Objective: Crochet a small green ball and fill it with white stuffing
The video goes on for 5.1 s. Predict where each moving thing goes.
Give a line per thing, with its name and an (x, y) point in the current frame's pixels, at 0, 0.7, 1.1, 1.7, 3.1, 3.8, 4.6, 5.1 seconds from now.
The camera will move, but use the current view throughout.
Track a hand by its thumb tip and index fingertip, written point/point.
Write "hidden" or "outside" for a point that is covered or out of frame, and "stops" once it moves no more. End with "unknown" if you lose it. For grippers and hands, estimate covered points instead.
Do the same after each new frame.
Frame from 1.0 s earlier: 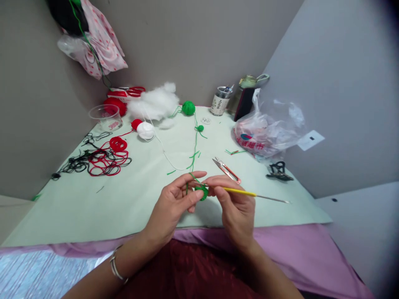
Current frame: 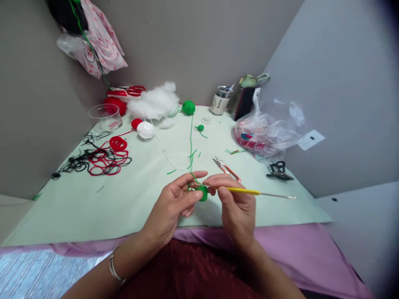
yellow-handled crochet hook: (246, 191) (247, 189) (252, 186) (261, 205) (257, 197) (247, 199) (245, 179) (245, 214)
right hand: (220, 186)/(210, 186) (218, 184)/(209, 183) (227, 185)/(214, 187) (227, 193)/(217, 190) (223, 191)/(212, 191) (212, 190)/(204, 185) (226, 180)/(214, 185) (213, 196)/(204, 190)

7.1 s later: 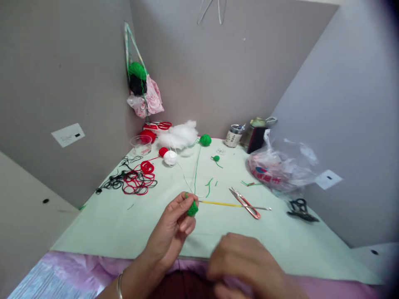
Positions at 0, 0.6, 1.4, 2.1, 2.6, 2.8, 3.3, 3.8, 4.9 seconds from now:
yellow-handled crochet hook: (227, 204) (271, 232) (261, 219) (243, 209) (271, 232) (259, 220) (255, 213) (257, 211) (267, 212)
small green crochet piece: (192, 208) (225, 219) (224, 221) (219, 219) (217, 216) (217, 217) (218, 219) stops
left hand: (199, 197)/(195, 201) (226, 209)/(233, 211) (229, 220)/(223, 196) (230, 225)/(219, 198) (224, 212)/(224, 201) (225, 213)/(220, 194) (217, 209)/(223, 203) (224, 217)/(224, 202) (223, 216)/(222, 199)

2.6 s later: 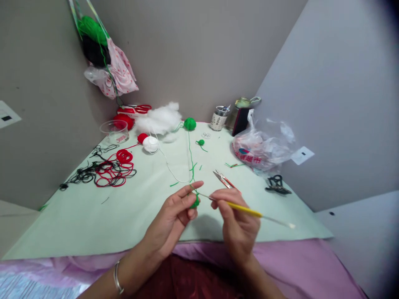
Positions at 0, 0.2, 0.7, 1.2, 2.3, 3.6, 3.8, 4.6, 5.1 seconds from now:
yellow-handled crochet hook: (247, 211) (236, 201) (233, 194) (235, 192) (245, 191) (233, 229) (246, 196) (250, 212) (256, 207)
small green crochet piece: (195, 201) (195, 201) (196, 203) (199, 203) (199, 204) (201, 208) (199, 201) stops
left hand: (202, 196)/(204, 184) (202, 197)/(199, 178) (194, 194)/(201, 186) (201, 201)/(203, 186) (202, 200)/(201, 183) (205, 197)/(206, 185) (204, 198)/(204, 183) (200, 204)/(203, 189) (203, 199)/(203, 182)
right hand: (216, 201)/(208, 197) (214, 196)/(208, 197) (216, 192)/(209, 194) (219, 190)/(211, 194) (225, 190)/(215, 197) (211, 206)/(203, 200) (222, 194)/(214, 196) (219, 204)/(209, 206) (224, 201)/(215, 200)

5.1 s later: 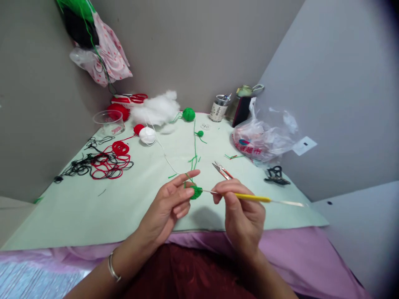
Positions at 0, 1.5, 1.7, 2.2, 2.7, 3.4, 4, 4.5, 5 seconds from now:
yellow-handled crochet hook: (256, 198) (250, 190) (219, 233) (241, 209) (242, 195) (246, 189) (250, 194) (241, 183) (242, 185)
small green crochet piece: (196, 192) (196, 194) (194, 196) (198, 193) (202, 195) (198, 197) (199, 198) (197, 202) (200, 199)
left hand: (201, 191)/(201, 173) (201, 193)/(201, 178) (203, 192)/(198, 174) (205, 191)/(200, 173) (204, 192)/(205, 177) (200, 197)/(203, 183) (203, 193)/(205, 176) (202, 200)/(209, 182) (203, 196)/(205, 180)
right hand: (222, 192)/(213, 192) (223, 189)/(210, 191) (205, 203)/(196, 198) (207, 196)/(199, 191) (215, 187)/(207, 187) (219, 190)/(210, 194) (221, 191)/(212, 193) (227, 182)/(218, 189) (223, 184)/(213, 188)

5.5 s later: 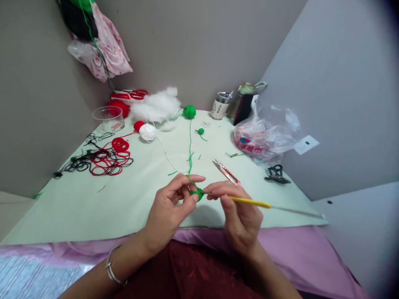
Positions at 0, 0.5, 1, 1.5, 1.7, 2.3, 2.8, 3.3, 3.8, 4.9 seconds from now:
yellow-handled crochet hook: (256, 203) (257, 191) (246, 206) (241, 181) (244, 179) (237, 232) (256, 194) (242, 179) (244, 184) (232, 234)
left hand: (202, 193)/(204, 179) (201, 189)/(205, 174) (202, 186)/(206, 176) (206, 196)/(206, 178) (204, 196)/(204, 177) (198, 195)/(204, 177) (202, 193)/(205, 173) (205, 198)/(213, 176) (206, 192)/(206, 174) (206, 194)/(202, 173)
right hand: (221, 195)/(209, 194) (227, 188)/(216, 189) (215, 193)/(206, 188) (222, 180)/(213, 185) (225, 181)/(215, 187) (208, 203)/(197, 201) (227, 191)/(216, 192) (230, 179)/(220, 186) (222, 182)/(213, 185) (207, 204)/(199, 197)

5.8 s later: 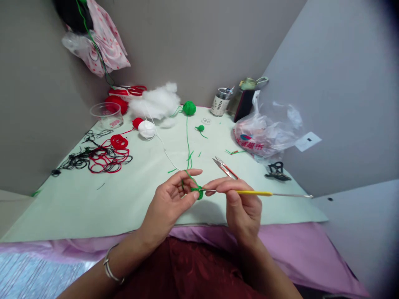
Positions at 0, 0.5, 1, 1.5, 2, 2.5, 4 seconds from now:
yellow-handled crochet hook: (257, 193) (244, 225) (219, 229) (244, 182) (248, 208) (244, 189) (224, 230)
right hand: (226, 191)/(215, 193) (213, 199)/(202, 194) (205, 197)/(198, 189) (219, 181)/(210, 183) (213, 196)/(203, 193) (219, 184)/(210, 184) (205, 199)/(194, 195)

